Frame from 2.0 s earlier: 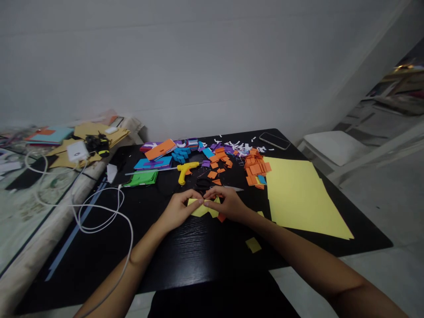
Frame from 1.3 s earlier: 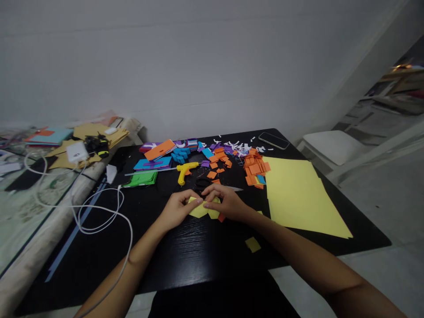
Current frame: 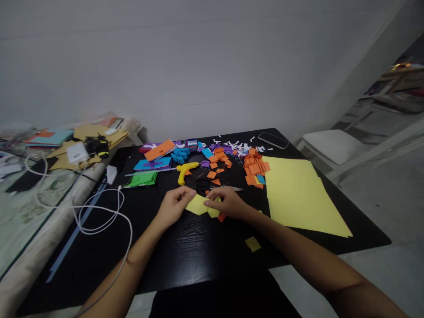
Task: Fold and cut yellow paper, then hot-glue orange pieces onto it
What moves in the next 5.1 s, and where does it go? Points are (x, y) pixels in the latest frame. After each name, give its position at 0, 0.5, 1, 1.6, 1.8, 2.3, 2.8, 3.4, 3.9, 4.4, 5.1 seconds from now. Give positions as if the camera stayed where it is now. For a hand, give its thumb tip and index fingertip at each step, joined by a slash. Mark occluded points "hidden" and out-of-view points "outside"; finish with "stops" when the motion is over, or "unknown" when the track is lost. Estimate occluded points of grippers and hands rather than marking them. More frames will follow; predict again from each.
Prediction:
folded yellow paper: (201, 206) (205, 194) (203, 199) (201, 203) (201, 205) (203, 205) (204, 203) stops
left hand: (197, 192)/(195, 198) (206, 201)/(204, 198) (200, 197)/(199, 196) (200, 199)/(201, 199) (199, 201)/(201, 200) (202, 202)/(201, 206) (199, 200)/(198, 204) (202, 199)/(201, 202) (204, 199)/(202, 201) (200, 197)/(200, 199) (201, 197)/(201, 194)
right hand: (204, 204)/(206, 205) (207, 196)/(214, 187) (204, 201)/(206, 196) (206, 199)/(204, 196) (203, 202)/(204, 202) (204, 202)/(204, 203) (207, 190)/(211, 195) (205, 199)/(208, 190) (204, 199)/(206, 196) (206, 198)/(205, 195) (204, 200)/(207, 193)

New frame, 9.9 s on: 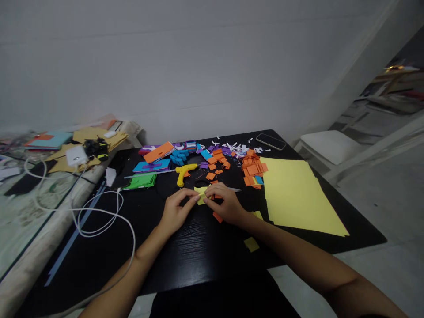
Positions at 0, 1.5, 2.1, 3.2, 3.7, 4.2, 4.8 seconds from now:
folded yellow paper: (201, 195) (204, 192) (200, 191) (202, 193) (201, 200) (198, 207) (199, 205)
left hand: (198, 198)/(198, 198) (198, 201)/(202, 194) (197, 200)/(201, 196) (198, 199)/(193, 189) (196, 192)/(198, 191) (202, 200)/(197, 192) (202, 200)/(200, 198)
right hand: (204, 198)/(206, 200) (208, 195)/(206, 194) (206, 202)/(203, 188) (205, 200)/(204, 195) stops

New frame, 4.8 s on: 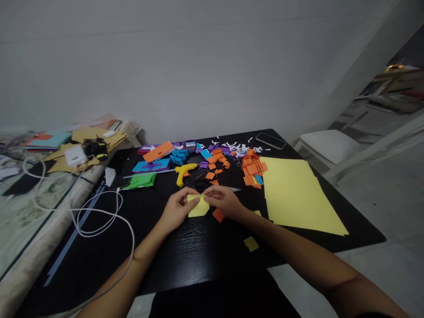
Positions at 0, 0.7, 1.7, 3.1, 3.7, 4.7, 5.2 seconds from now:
folded yellow paper: (198, 205) (199, 203) (199, 202) (199, 201) (200, 203) (199, 191) (201, 192)
left hand: (201, 200)/(199, 197) (196, 201)/(198, 198) (195, 194)/(194, 197) (194, 193)/(193, 197) (195, 195)/(194, 198) (203, 201)/(199, 195) (198, 195)/(196, 193)
right hand: (203, 199)/(202, 197) (204, 198)/(204, 195) (203, 199)/(205, 195) (205, 196)/(205, 194) (204, 199)/(204, 196) (205, 199)/(206, 181) (204, 198)/(204, 185)

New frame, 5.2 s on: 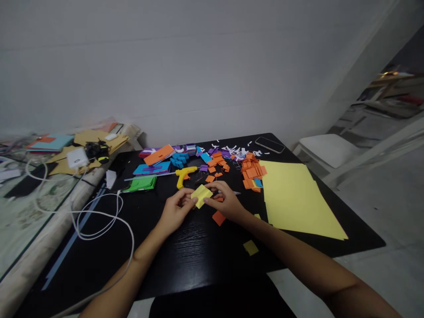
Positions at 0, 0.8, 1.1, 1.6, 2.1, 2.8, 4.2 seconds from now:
folded yellow paper: (201, 195) (205, 204) (205, 204) (208, 211) (207, 207) (204, 205) (202, 198)
left hand: (198, 198)/(197, 195) (200, 201)/(199, 200) (200, 200)/(198, 200) (203, 207)/(200, 202) (199, 203)/(196, 197) (199, 201)/(198, 201) (194, 197)/(193, 203)
right hand: (204, 201)/(204, 188) (205, 200)/(202, 199) (204, 201)/(202, 197) (202, 205)/(202, 202) (208, 192)/(211, 194) (206, 202)/(202, 200) (210, 187)/(211, 191)

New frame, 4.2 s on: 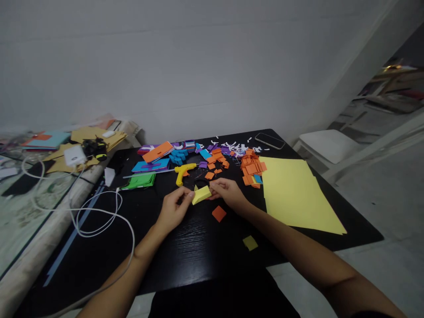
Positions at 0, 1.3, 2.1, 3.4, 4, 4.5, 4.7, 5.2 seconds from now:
folded yellow paper: (201, 194) (200, 194) (222, 168) (211, 177) (206, 184) stops
black-handled scissors: (214, 186) (214, 186) (208, 185) (190, 192) (191, 196) stops
left hand: (193, 194)/(192, 200) (199, 198)/(195, 203) (205, 191)/(205, 187) (185, 203)/(178, 201) (179, 204)/(178, 203) (182, 206)/(179, 206) stops
right hand: (209, 184)/(210, 187) (199, 205)/(200, 200) (217, 174)/(219, 174) (212, 183)/(213, 183) (209, 192)/(210, 192) stops

